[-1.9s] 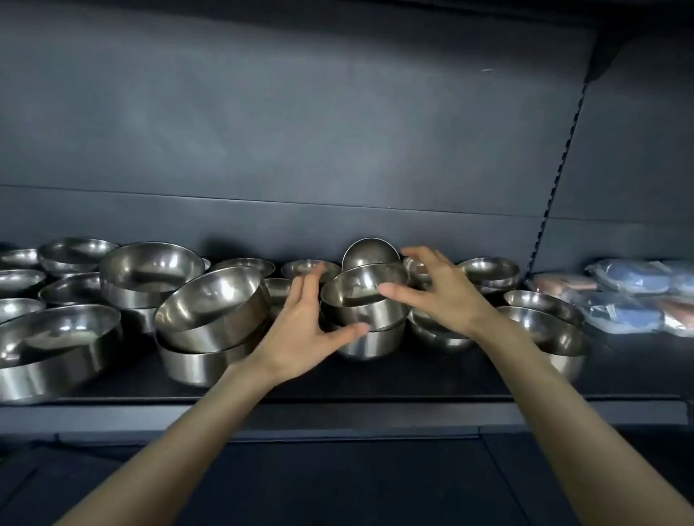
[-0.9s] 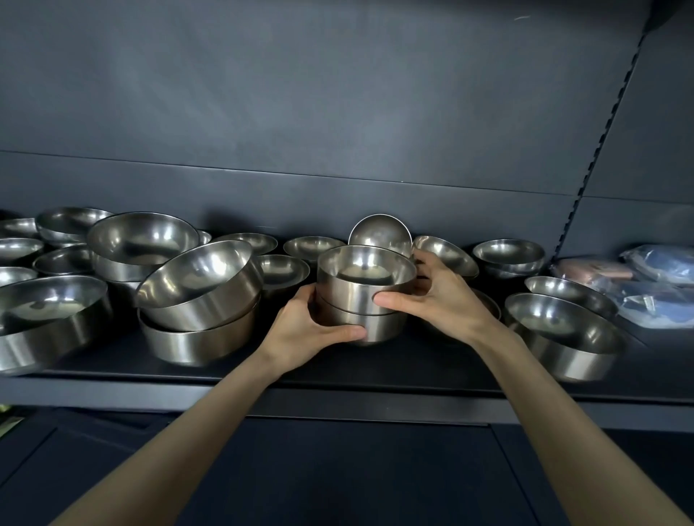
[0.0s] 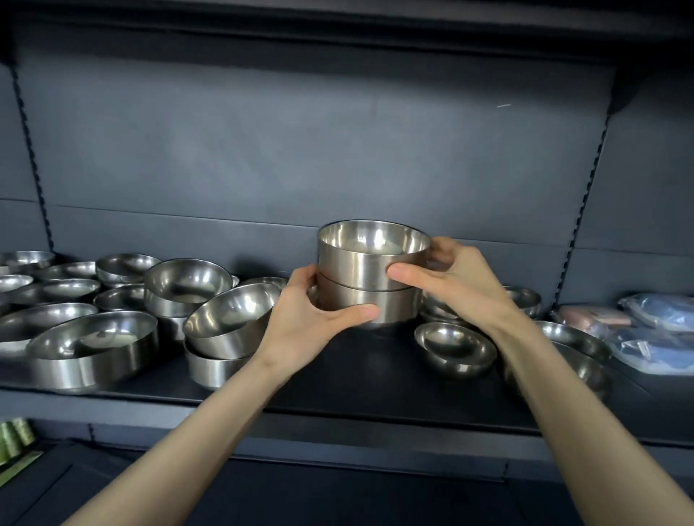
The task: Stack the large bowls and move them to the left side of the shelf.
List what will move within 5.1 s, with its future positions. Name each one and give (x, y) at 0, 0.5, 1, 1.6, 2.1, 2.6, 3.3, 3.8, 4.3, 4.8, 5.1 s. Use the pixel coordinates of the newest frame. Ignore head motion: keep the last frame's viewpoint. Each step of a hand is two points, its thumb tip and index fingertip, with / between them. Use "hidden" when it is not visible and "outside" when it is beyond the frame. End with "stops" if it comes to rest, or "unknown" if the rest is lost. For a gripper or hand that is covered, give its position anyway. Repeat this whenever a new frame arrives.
large straight-sided steel bowl: (373, 253) (217, 219) (188, 251) (201, 265) (213, 265) (222, 267) (225, 268) (229, 260) (195, 212) outside (14, 203)
large straight-sided steel bowl: (370, 304) (194, 268) (159, 295) (170, 310) (181, 307) (194, 308) (201, 313) (201, 306) (165, 265) outside outside
large straight-sided steel bowl: (230, 320) (230, 320) (230, 320) (229, 343) (231, 343) (233, 343) (235, 345) (239, 340) (224, 306) (59, 285) (63, 294)
large straight-sided steel bowl: (215, 369) (215, 369) (215, 369) (215, 369) (215, 369) (223, 373) (227, 377) (230, 374) (214, 346) (48, 331) (47, 332)
left hand: (376, 313)/(332, 266) (218, 278)/(198, 233) (187, 305)/(188, 265) (196, 342)/(202, 278) (203, 337)/(208, 270) (213, 363)/(201, 306) (207, 380)/(207, 303) (214, 376)/(215, 297) (189, 348)/(190, 264) outside/(13, 241) outside/(31, 260)
right hand: (391, 272)/(395, 252) (222, 236)/(259, 214) (187, 265)/(228, 248) (194, 280)/(231, 258) (199, 277)/(250, 263) (211, 311)/(267, 256) (230, 328)/(273, 285) (229, 325)/(275, 283) (197, 289)/(264, 243) (10, 259)/(94, 208) outside/(93, 232)

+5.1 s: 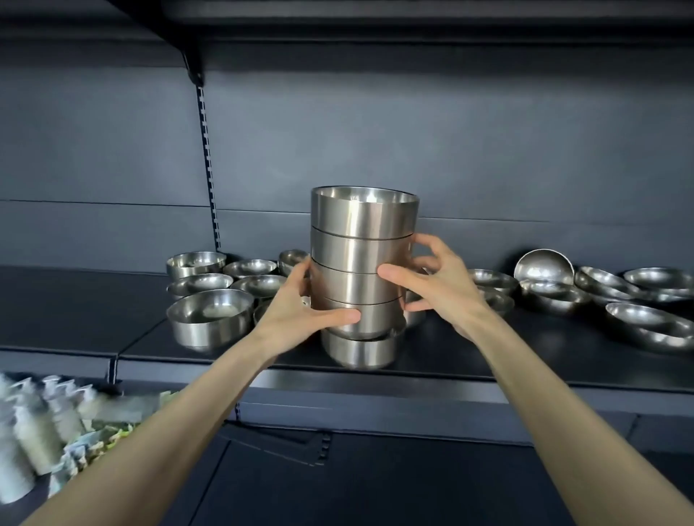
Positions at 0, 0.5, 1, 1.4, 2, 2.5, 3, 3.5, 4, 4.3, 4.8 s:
large straight-sided steel bowl: (364, 213) (366, 228) (363, 232) (364, 232) (365, 231) (439, 216) (601, 236) (599, 234) (588, 230) stops
large straight-sided steel bowl: (361, 254) (361, 265) (360, 270) (361, 270) (361, 269) (431, 257) (593, 277) (590, 269) (581, 262) stops
large straight-sided steel bowl: (358, 287) (357, 295) (356, 300) (357, 300) (357, 299) (425, 294) (590, 308) (585, 296) (576, 287) (571, 287) (568, 287)
large straight-sided steel bowl: (361, 320) (355, 323) (356, 326) (356, 326) (355, 327) (420, 327) (590, 337) (584, 321) (574, 311) (570, 311) (568, 311)
large straight-sided steel bowl: (361, 350) (361, 350) (361, 350) (357, 354) (356, 354) (417, 360) (586, 364) (581, 345) (572, 334) stops
left hand: (361, 321)/(328, 260) (354, 323)/(337, 272) (350, 326)/(334, 271) (349, 329)/(337, 268) (343, 341)/(341, 271) (416, 345)/(397, 264) (593, 351)/(527, 286) (577, 333)/(536, 288) (561, 320)/(529, 283) (562, 320)/(529, 281) (575, 313)/(552, 291)
right hand: (379, 268)/(399, 234) (371, 279)/(400, 249) (371, 282)/(393, 265) (371, 295)/(397, 268) (378, 308)/(401, 273) (455, 311)/(470, 275) (643, 321)/(614, 282) (630, 305)/(606, 277) (612, 293)/(596, 270) (601, 293)/(592, 269) (640, 316)/(634, 282)

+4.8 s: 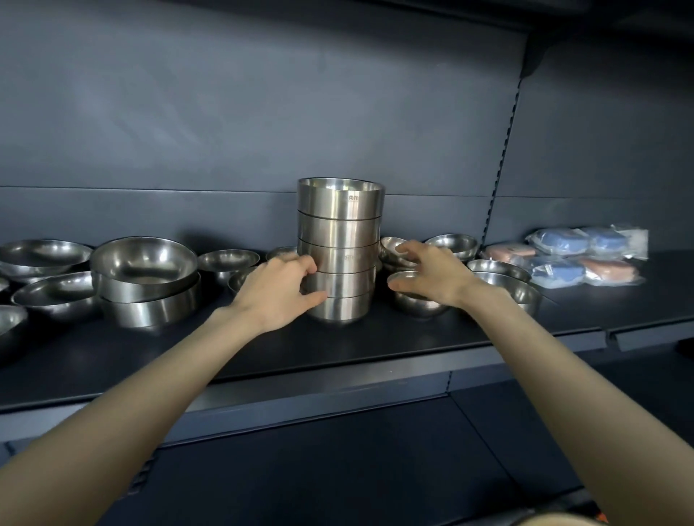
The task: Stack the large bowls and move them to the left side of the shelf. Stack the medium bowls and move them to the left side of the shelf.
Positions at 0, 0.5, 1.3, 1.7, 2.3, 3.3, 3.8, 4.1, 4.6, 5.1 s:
medium straight-sided steel bowl: (512, 293) (512, 293) (512, 293) (494, 299) (478, 245) (125, 237) (150, 247) stops
medium straight-sided steel bowl: (144, 268) (144, 268) (144, 268) (144, 268) (144, 268) (144, 268) (144, 268) (144, 268) (144, 291) (147, 290)
left hand: (327, 290)/(314, 267) (424, 273)/(425, 232) (482, 320)/(454, 261) (491, 315)/(461, 258) (478, 272)/(448, 218) (69, 273)/(55, 222) (110, 272)/(102, 236) (111, 272)/(106, 242) (112, 274)/(113, 246) (119, 299)/(113, 247)
right hand: (389, 284)/(393, 250) (484, 278)/(489, 236) (521, 310)/(524, 273) (524, 309)/(523, 271) (519, 257)/(521, 213) (121, 250)/(153, 219) (128, 252)/(178, 235) (123, 252)/(176, 231) (121, 252)/(172, 233) (126, 266)/(167, 230)

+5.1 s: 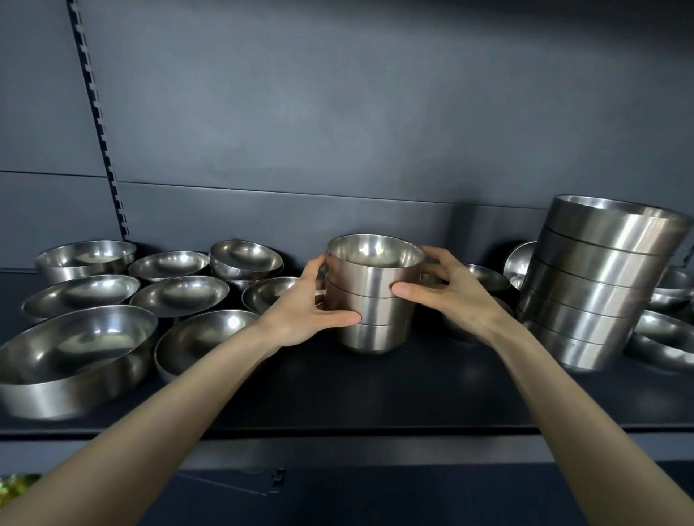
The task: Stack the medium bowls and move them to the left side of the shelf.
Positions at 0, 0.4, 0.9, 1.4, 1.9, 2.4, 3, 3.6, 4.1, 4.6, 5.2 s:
medium straight-sided steel bowl: (375, 265) (375, 264) (367, 250) (185, 193) outside (49, 180) (55, 191) (61, 192) (51, 182) (21, 130) (42, 174)
medium straight-sided steel bowl: (372, 310) (372, 309) (365, 297) (221, 254) (63, 223) (91, 224) (96, 235) (102, 236) (95, 228) (89, 187) (120, 239)
medium straight-sided steel bowl: (371, 337) (372, 337) (365, 330) (224, 293) (68, 261) (94, 252) (97, 261) (102, 262) (97, 255) (90, 223) (123, 285)
medium straight-sided steel bowl: (86, 259) (86, 259) (86, 259) (86, 259) (86, 259) (86, 259) (86, 259) (78, 281) (75, 274) (60, 252) (93, 330)
left hand: (355, 319)/(336, 260) (355, 335)/(336, 269) (349, 325)/(325, 253) (169, 284)/(152, 188) outside (32, 235)/(24, 188) (21, 242)/(36, 196) (36, 264)/(43, 223) (15, 254)/(39, 215) outside/(17, 170) (14, 322)/(38, 248)
right hand: (397, 292)/(404, 248) (390, 301)/(405, 248) (392, 289)/(402, 229) (186, 239)/(249, 173) (2, 199)/(73, 152) (43, 203)/(103, 171) (57, 214)/(107, 185) (52, 241)/(110, 213) (43, 235)/(111, 200) (6, 200)/(103, 165) (33, 279)/(136, 204)

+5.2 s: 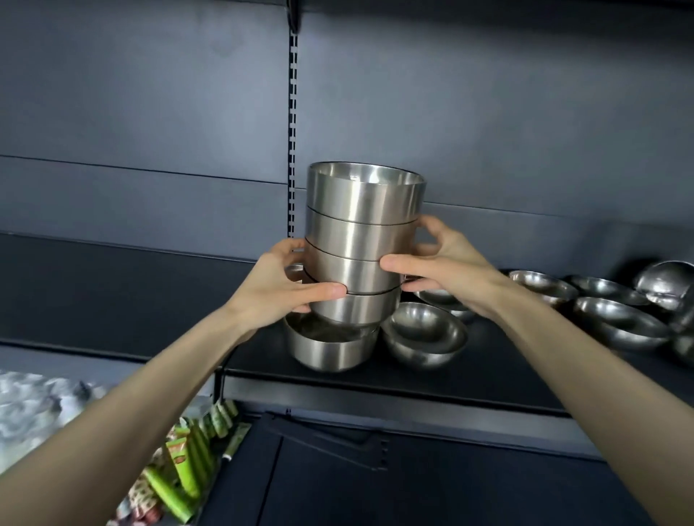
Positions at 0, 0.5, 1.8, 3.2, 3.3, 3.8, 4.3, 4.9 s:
medium straight-sided steel bowl: (365, 193) (347, 211) (334, 213) (597, 229) (590, 228) (573, 222) stops
medium straight-sided steel bowl: (360, 240) (343, 257) (328, 260) (604, 270) (597, 270) (576, 261) stops
medium straight-sided steel bowl: (355, 275) (339, 293) (324, 295) (595, 301) (588, 300) (568, 288) stops
medium straight-sided steel bowl: (352, 308) (337, 324) (322, 328) (583, 330) (579, 327) (559, 312) stops
medium straight-sided steel bowl: (331, 343) (331, 343) (322, 359) (559, 357) (555, 353) (539, 337) stops
left hand: (350, 297)/(320, 244) (326, 311)/(307, 265) (304, 341)/(292, 288) (587, 336)/(537, 295) (587, 334)/(534, 291) (560, 316)/(526, 279) (558, 316)/(527, 281) (549, 322)/(513, 303)
right hand: (386, 268)/(394, 214) (363, 284)/(371, 240) (336, 288)/(367, 255) (650, 302)/(608, 274) (637, 298)/(600, 274) (612, 286)/(585, 259) (594, 280)/(584, 260) (602, 300)/(603, 262)

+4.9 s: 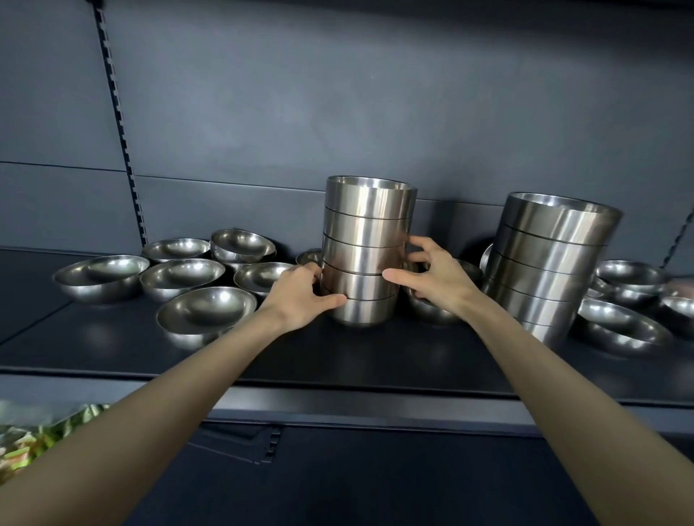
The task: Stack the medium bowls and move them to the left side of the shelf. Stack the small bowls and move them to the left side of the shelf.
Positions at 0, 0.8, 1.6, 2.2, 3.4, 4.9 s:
medium straight-sided steel bowl: (371, 197) (390, 197) stops
small rounded steel bowl: (206, 316) (206, 316) (193, 317) (182, 315) (125, 298) (76, 238)
small rounded steel bowl: (181, 278) (181, 278) (181, 278) (181, 278) (163, 330) (98, 271)
left hand: (345, 298)/(323, 282) (107, 372)/(128, 298) (148, 346)/(151, 290) (154, 319)/(160, 285) (119, 338)/(125, 308) (45, 272)/(58, 251)
right hand: (383, 273)/(402, 236) (215, 366)/(243, 308) (166, 351)/(229, 304) (169, 343)/(206, 305) (109, 325)/(155, 289) (56, 252)/(107, 237)

